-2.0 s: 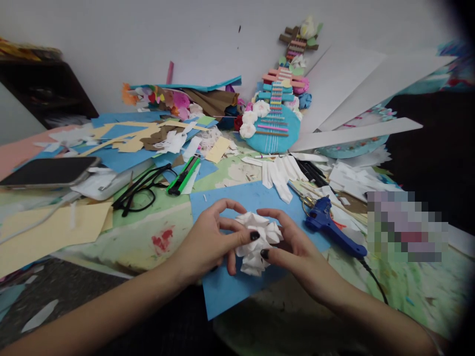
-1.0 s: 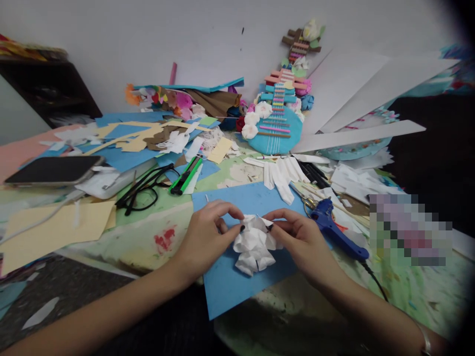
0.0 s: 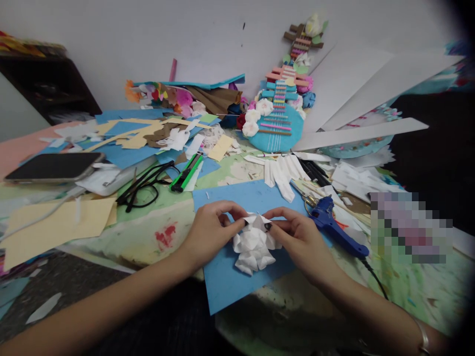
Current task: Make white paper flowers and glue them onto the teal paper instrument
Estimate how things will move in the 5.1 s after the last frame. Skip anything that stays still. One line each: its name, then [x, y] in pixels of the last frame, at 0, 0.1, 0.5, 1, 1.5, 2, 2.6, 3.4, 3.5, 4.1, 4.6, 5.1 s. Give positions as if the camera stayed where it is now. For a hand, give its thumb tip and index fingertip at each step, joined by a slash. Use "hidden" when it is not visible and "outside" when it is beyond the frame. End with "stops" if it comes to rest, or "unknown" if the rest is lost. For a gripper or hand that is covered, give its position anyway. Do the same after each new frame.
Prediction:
white paper flower: [254, 244] [254, 245] [259, 248] [258, 249] [260, 248] [260, 248] [263, 248] [263, 247] [263, 247] [262, 248] [264, 250] [266, 252]
blue hot glue gun: [331, 222] [331, 222] [331, 222] [331, 222] [331, 222] [326, 221] [339, 219] [337, 238] [336, 237] [336, 242] [341, 243] [329, 246]
left hand: [245, 222]/[248, 219] [246, 220]/[249, 220] [249, 226]/[254, 224] [249, 226]/[255, 224] [250, 234]/[256, 226] [247, 236]/[258, 228] [248, 229]/[260, 225] [237, 219]/[247, 224] [234, 217]/[243, 221] [236, 227]/[247, 229] [248, 227]/[263, 226] [256, 227]/[263, 232]
right hand: [264, 224]/[262, 221] [265, 224]/[262, 221] [267, 226]/[264, 222] [270, 229]/[265, 221] [288, 234]/[283, 222] [329, 232]/[338, 219] [339, 233]/[342, 221] [329, 252]/[343, 222] [330, 254]/[345, 226] [329, 255]/[341, 237] [330, 253]/[340, 231] [321, 259]/[327, 236]

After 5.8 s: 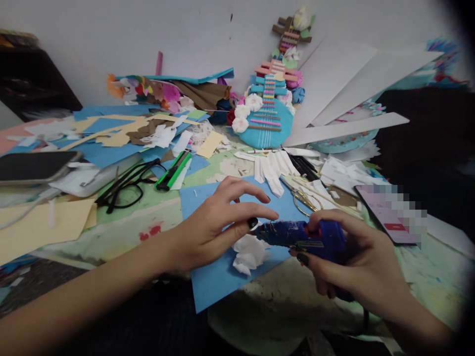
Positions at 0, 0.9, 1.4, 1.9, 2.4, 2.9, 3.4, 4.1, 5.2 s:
blue hot glue gun: [308, 239] [327, 248] [319, 241] [320, 247] [331, 251] [339, 244] [327, 246] [313, 248] [329, 213]
left hand: [248, 218]/[281, 221] [284, 226]/[329, 245] [284, 218]/[313, 239] [277, 219]/[314, 240] [284, 227]/[321, 246] [245, 204]/[261, 203] [237, 225]/[250, 227] [242, 220]/[249, 218] [242, 221]/[251, 220]
right hand: [302, 256]/[309, 233] [311, 261]/[325, 219] [312, 259]/[320, 226] [312, 263]/[321, 230] [315, 264]/[329, 235] [322, 263]/[342, 228] [314, 260]/[329, 234] [305, 260]/[316, 237] [331, 223]/[329, 203]

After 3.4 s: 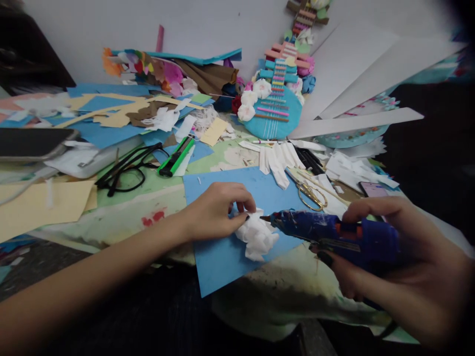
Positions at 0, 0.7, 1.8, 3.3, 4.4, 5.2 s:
blue hot glue gun: [341, 237] [326, 239] [335, 207] [327, 212] stops
left hand: [243, 214]/[256, 217] [249, 209]/[256, 207] [249, 210]/[257, 209] [251, 228]/[263, 226] [249, 243]/[262, 217] [240, 245]/[259, 235]
right hand: [326, 251]/[344, 226] [315, 251]/[329, 228] [337, 217]/[336, 197] [277, 237]/[270, 227] [284, 241]/[275, 222] [279, 259]/[274, 257]

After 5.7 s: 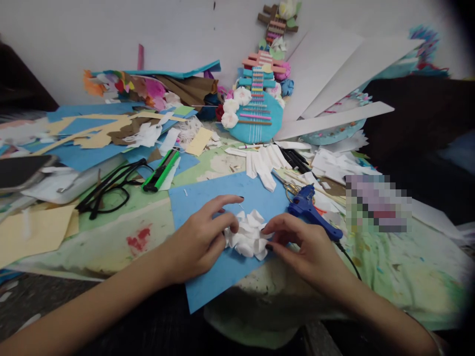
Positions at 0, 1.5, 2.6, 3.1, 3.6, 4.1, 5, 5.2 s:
white paper flower: [247, 234] [244, 236] [244, 234] [245, 237] [244, 238] [244, 245] stops
blue hot glue gun: [308, 210] [308, 210] [305, 207] [308, 210] [304, 230] [306, 231] [312, 234] [303, 237]
left hand: [223, 233]/[238, 235] [239, 229]/[242, 232] [240, 227]/[239, 230] [238, 232]/[239, 235] [240, 226]/[241, 228] [250, 214]/[271, 222] [269, 214]/[307, 233] [263, 215]/[296, 230]
right hand: [270, 243]/[265, 235] [264, 242]/[253, 237] [306, 218]/[316, 209] [320, 231]/[317, 212] [310, 249]/[307, 225] [306, 251]/[301, 221] [317, 258]/[318, 233] [310, 261]/[312, 237]

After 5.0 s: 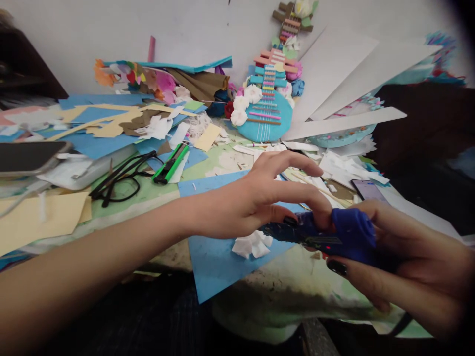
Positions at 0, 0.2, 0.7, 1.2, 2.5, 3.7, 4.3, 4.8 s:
white paper flower: [252, 241] [252, 241] [252, 241] [252, 241] [252, 233] [249, 230] [244, 232] [244, 232]
blue hot glue gun: [330, 232] [320, 235] [315, 237] [313, 232] [365, 220] [313, 207] stops
left hand: [284, 211]/[324, 231] [278, 212]/[312, 228] [274, 214]/[304, 231] [283, 214]/[306, 232] [244, 249]/[239, 243] [242, 221]/[242, 224] stops
right hand: [331, 256]/[331, 233] [323, 259]/[325, 236] [318, 257]/[324, 241] [319, 255]/[322, 238] [367, 243]/[365, 212] [257, 209]/[254, 215] [254, 215]/[254, 217] [254, 217]/[253, 218]

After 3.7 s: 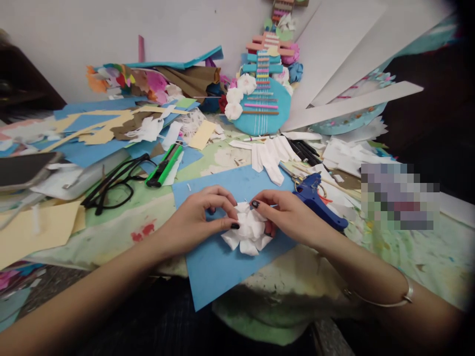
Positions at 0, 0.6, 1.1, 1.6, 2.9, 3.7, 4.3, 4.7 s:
white paper flower: [247, 229] [243, 232] [242, 232] [244, 230] [243, 232] [247, 246] [245, 247] [241, 246]
left hand: [238, 221]/[238, 224] [240, 221]/[238, 224] [240, 222]/[237, 225] [238, 221]/[237, 225] [234, 209]/[242, 212] [242, 224]/[247, 227] [243, 259]/[245, 221] [241, 250]/[246, 222]
right hand: [254, 207]/[252, 213] [251, 214]/[251, 216] [250, 216]/[250, 217] [257, 206]/[255, 212] [252, 216]/[252, 211] [255, 224]/[250, 220] [254, 221]/[249, 223] [255, 230]/[251, 232]

